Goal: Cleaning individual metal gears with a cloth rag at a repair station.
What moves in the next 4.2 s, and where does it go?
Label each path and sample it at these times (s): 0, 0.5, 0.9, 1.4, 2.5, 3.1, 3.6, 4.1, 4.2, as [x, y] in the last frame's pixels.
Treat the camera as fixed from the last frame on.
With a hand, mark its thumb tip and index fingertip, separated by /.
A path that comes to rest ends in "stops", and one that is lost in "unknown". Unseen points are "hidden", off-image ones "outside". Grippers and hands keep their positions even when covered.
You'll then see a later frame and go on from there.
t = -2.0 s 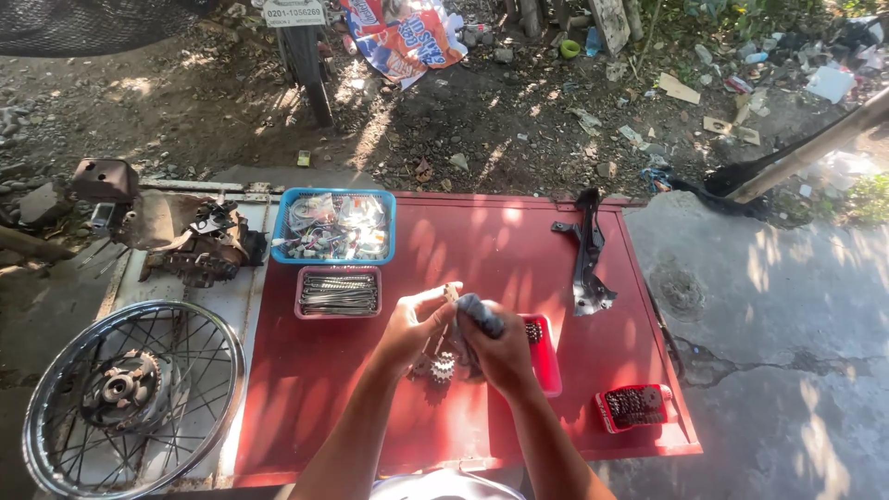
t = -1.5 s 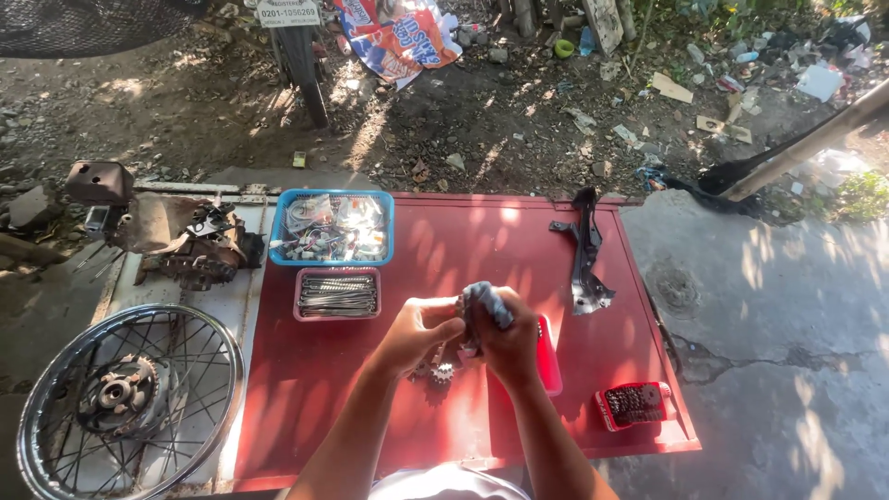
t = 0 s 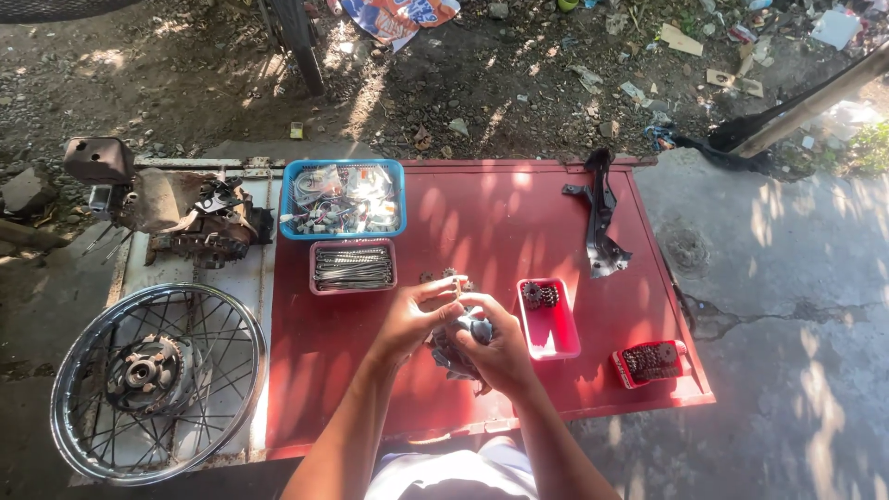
blue-gray cloth rag: [463, 342] [478, 343] [508, 339] [542, 343] [507, 352] [513, 339] [521, 330] [511, 293] [507, 289]
rusty metal sprocket gear: [457, 290] [477, 297] [502, 298] [535, 309] [503, 355] [501, 357] [503, 334] [489, 294] [484, 293]
left hand: [470, 304]/[464, 277] [467, 301]/[468, 286] [508, 307]/[502, 293] [545, 316]/[533, 315] [502, 357]/[500, 350] [503, 357]/[494, 348] [492, 320]/[494, 322] [485, 282]/[490, 280] [476, 280]/[485, 279]
right hand: [456, 338]/[454, 304] [479, 331]/[476, 311] [500, 331]/[499, 316] [538, 334]/[539, 328] [505, 350]/[502, 344] [508, 340]/[512, 332] [520, 323]/[522, 320] [495, 305]/[503, 280] [492, 304]/[497, 281]

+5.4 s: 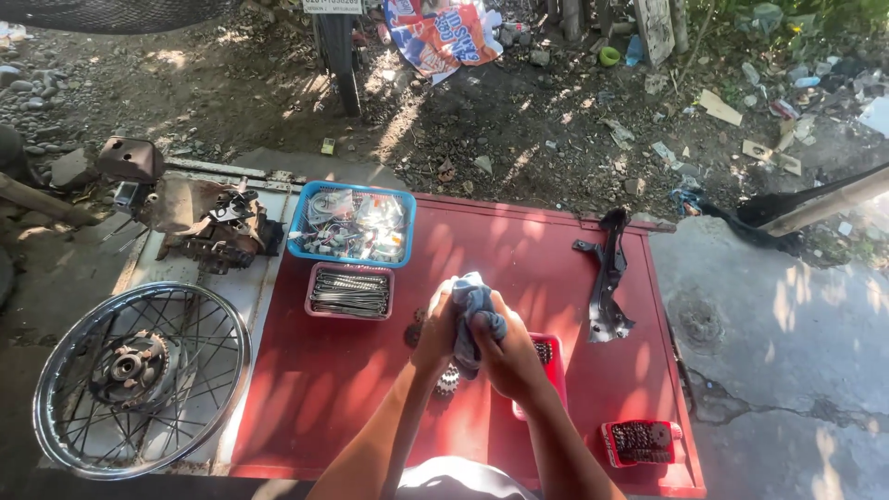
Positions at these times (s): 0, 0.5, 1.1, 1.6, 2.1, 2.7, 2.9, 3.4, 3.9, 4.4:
blue-gray cloth rag: [474, 311] [500, 293] [481, 307] [476, 330] [479, 306] [474, 309] [473, 316] [463, 321] [481, 309] [478, 295]
left hand: [456, 283]/[470, 288] [495, 272]/[482, 270] [469, 273]/[474, 301] [467, 301]/[469, 279] [462, 279]/[459, 273] [454, 281]/[471, 296] [453, 283]/[466, 299] [436, 278]/[463, 284] [435, 267]/[449, 267] [458, 270]/[469, 281]
right hand: [471, 312]/[464, 310] [489, 292]/[498, 277] [481, 316]/[477, 312] [472, 325]/[468, 315] [475, 316]/[475, 301] [470, 326]/[469, 314] [472, 329]/[470, 320] [467, 334]/[470, 325] [484, 302]/[476, 292] [470, 307]/[471, 293]

